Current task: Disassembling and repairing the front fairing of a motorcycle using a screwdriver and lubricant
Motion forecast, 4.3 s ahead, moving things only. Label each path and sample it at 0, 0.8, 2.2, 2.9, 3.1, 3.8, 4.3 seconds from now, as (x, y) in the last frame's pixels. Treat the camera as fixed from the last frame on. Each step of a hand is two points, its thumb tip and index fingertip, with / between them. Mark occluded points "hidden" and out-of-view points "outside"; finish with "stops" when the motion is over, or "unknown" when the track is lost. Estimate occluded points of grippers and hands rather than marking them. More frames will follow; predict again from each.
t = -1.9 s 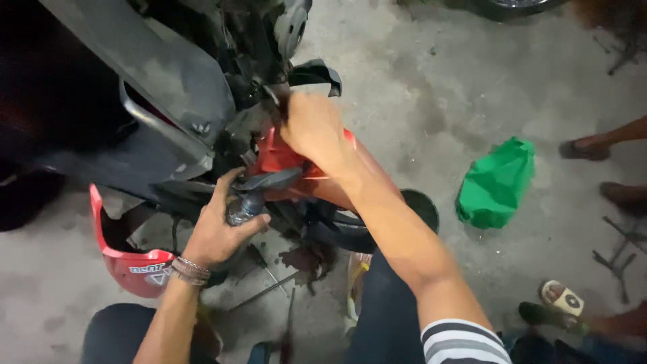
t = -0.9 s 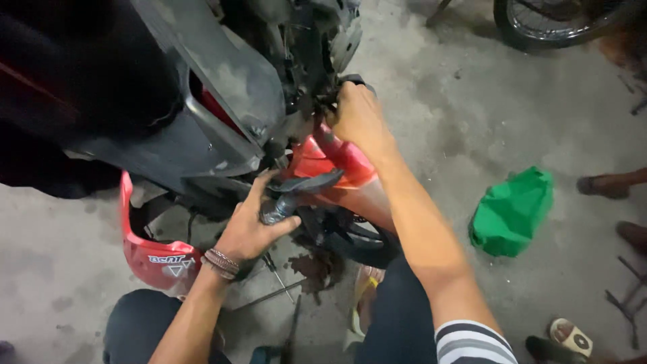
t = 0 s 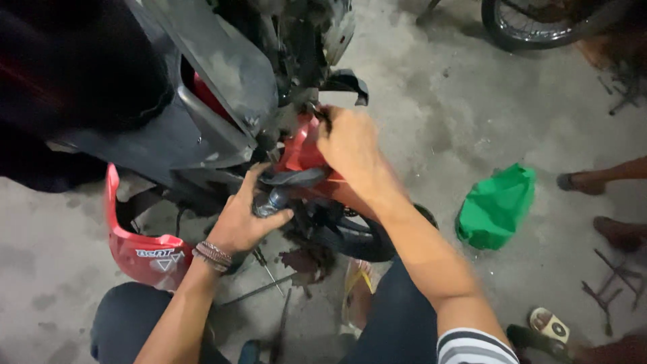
dirty toothbrush: (317, 113) (303, 115) (328, 104) (334, 100) (335, 103) (349, 88) hidden
right hand: (323, 123)/(326, 122) (310, 140)/(311, 143) (333, 109)/(332, 103) (332, 102)/(335, 93) (333, 102)/(333, 95) (359, 89)/(359, 89) (326, 63)/(330, 71)

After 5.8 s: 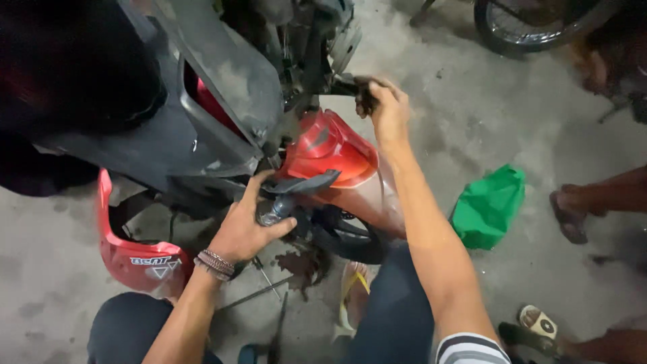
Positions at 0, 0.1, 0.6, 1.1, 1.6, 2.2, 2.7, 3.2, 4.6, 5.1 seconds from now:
clear plastic bottle with dark cap: (270, 214) (268, 216) (267, 213) (263, 212) (245, 209) (252, 244) (252, 236) (243, 233) (245, 227) (244, 233)
dirty toothbrush: (352, 84) (352, 94) (336, 106) (351, 119) (375, 142) (272, 212) (271, 200) (260, 192) stops
dirty brown rag: (302, 266) (302, 266) (302, 266) (302, 266) (302, 266) (300, 267) (299, 267) (310, 253) (598, 210) (370, 158)
left hand: (294, 227)/(276, 174) (292, 227)/(274, 176) (291, 224)/(273, 173) (289, 225)/(270, 174) (269, 223)/(250, 162) (274, 260)/(287, 223) (275, 248)/(279, 220) (266, 243)/(269, 217) (271, 238)/(265, 213) (273, 236)/(268, 213)
right hand: (371, 82)/(360, 83) (378, 91)/(364, 86) (341, 112)/(350, 116) (356, 118)/(362, 124) (377, 142)/(376, 140) (292, 237)/(285, 243) (307, 267)/(316, 261) (308, 243)/(330, 220) outside (397, 156)/(426, 138)

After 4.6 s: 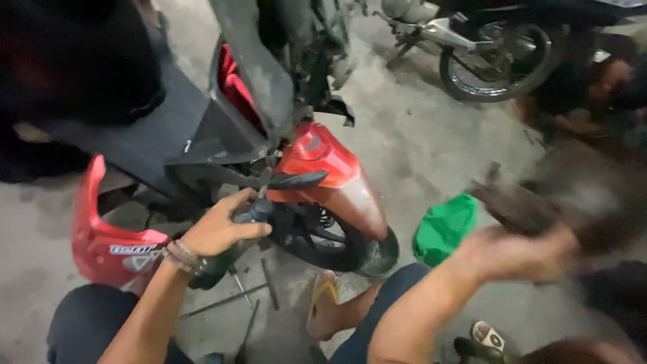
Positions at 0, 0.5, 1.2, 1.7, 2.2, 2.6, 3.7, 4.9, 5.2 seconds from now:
clear plastic bottle with dark cap: (243, 220) (241, 227) (240, 221) (236, 225) (236, 221) (233, 217) (215, 218) (229, 227) (235, 225)
dirty toothbrush: (262, 192) (262, 192) (264, 188) (260, 188) (259, 184) (255, 180) hidden (251, 190) (256, 192)
dirty brown rag: (526, 207) (357, 165) (319, 199) (599, 314) (374, 179) (575, 302) (278, 240) (451, 166) (330, 154)
left hand: (267, 231)/(260, 210) (268, 230)/(263, 211) (271, 227)/(265, 207) (267, 228)/(261, 209) (267, 225)/(260, 207) (262, 219)/(256, 198) (241, 224)/(236, 202) (255, 227)/(250, 207) (262, 235)/(248, 202)
right hand: (584, 221)/(588, 210) (379, 164)/(402, 153) (330, 233)/(326, 210) (439, 144)/(444, 103) (390, 175)/(418, 159) (471, 249)/(470, 220) (287, 254)/(277, 222) (508, 168)/(479, 151) (322, 172)/(324, 144)

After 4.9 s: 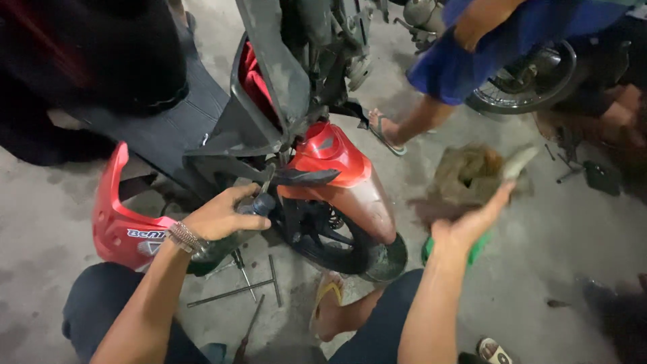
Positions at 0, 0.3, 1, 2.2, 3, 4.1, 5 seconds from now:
clear plastic bottle with dark cap: (243, 220) (247, 219) (253, 222) (238, 225) (241, 231) (239, 234) (249, 235)
dirty toothbrush: (266, 186) (270, 189) (276, 195) (264, 190) (270, 195) (269, 198) (269, 209)
dirty brown rag: (467, 177) (346, 156) (341, 154) (297, 250) (355, 253) (363, 192) (326, 191)
left hand: (267, 223)/(263, 203) (273, 231)/(262, 199) (275, 233)/(275, 212) (269, 233)/(275, 204) (264, 235)/(277, 213) (263, 240)/(276, 217) (266, 250)/(276, 226)
right hand: (526, 182)/(497, 164) (336, 175)/(341, 147) (336, 180)/(330, 157) (312, 255)/(317, 260) (396, 241)/(349, 208) (382, 147)/(384, 153) (319, 132)/(327, 125)

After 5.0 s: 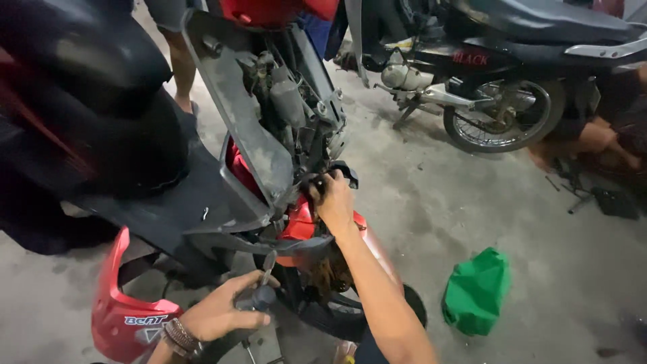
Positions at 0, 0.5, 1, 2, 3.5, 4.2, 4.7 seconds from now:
clear plastic bottle with dark cap: (247, 305) (254, 304) (256, 291) (290, 286) (242, 295) (211, 301) (218, 298)
dirty toothbrush: (266, 275) (266, 273) (263, 270) (271, 262) (335, 264) hidden hidden
dirty brown rag: (323, 248) (325, 252) (318, 250) (297, 311) (301, 332) stops
long screwdriver with brown handle: outside outside outside outside outside outside (257, 354)
left hand: (264, 320)/(275, 291) (260, 319)/(274, 288) (260, 313)/(273, 283) (277, 300)/(285, 270) (243, 317)/(235, 280) (223, 305)/(198, 295) (229, 314)/(206, 307)
right hand: (312, 189)/(319, 181) (309, 195)/(305, 189) (308, 188)/(306, 178) (285, 299)/(279, 280) (344, 259)/(341, 252) (292, 361)/outside outside

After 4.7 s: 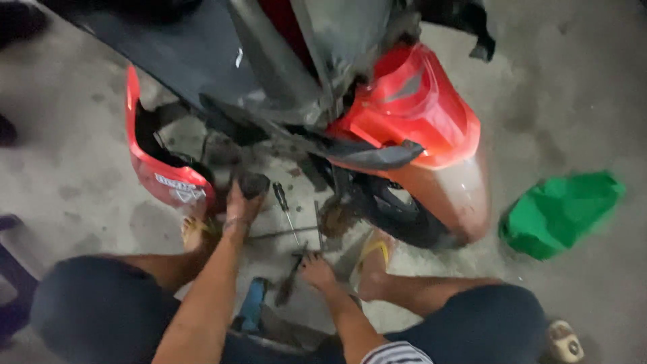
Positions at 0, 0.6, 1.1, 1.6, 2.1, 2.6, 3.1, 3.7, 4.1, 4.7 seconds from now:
clear plastic bottle with dark cap: (251, 187) (258, 178) (254, 209) (254, 209) (254, 209) (254, 209) (254, 209) hidden hidden hidden
dirty toothbrush: hidden hidden hidden (308, 246) (313, 261) (338, 258) (339, 234) (326, 238) (329, 228) (330, 229)
long screwdriver with brown handle: (290, 277) hidden hidden hidden hidden (502, 219) (436, 183) (450, 219) (443, 199) (415, 159)
left hand: (266, 192)/(243, 178) (267, 193)/(229, 178) (288, 226)/(283, 229) (331, 287)/(338, 222) (346, 252)/(374, 226) (374, 248)/(395, 225) (364, 222)/(383, 211) (353, 201)/(390, 228) (355, 202)/(396, 210) (357, 204)/(380, 227)
right hand: (302, 267)/(304, 263) (306, 248)/(305, 251) (298, 230)/(300, 227) (325, 237)/(313, 224) (418, 237)/(422, 198) (501, 136)/(518, 95) (415, 76)/(400, 68) (400, 80)/(395, 70) (405, 77)/(397, 70) (411, 67)/(406, 67)

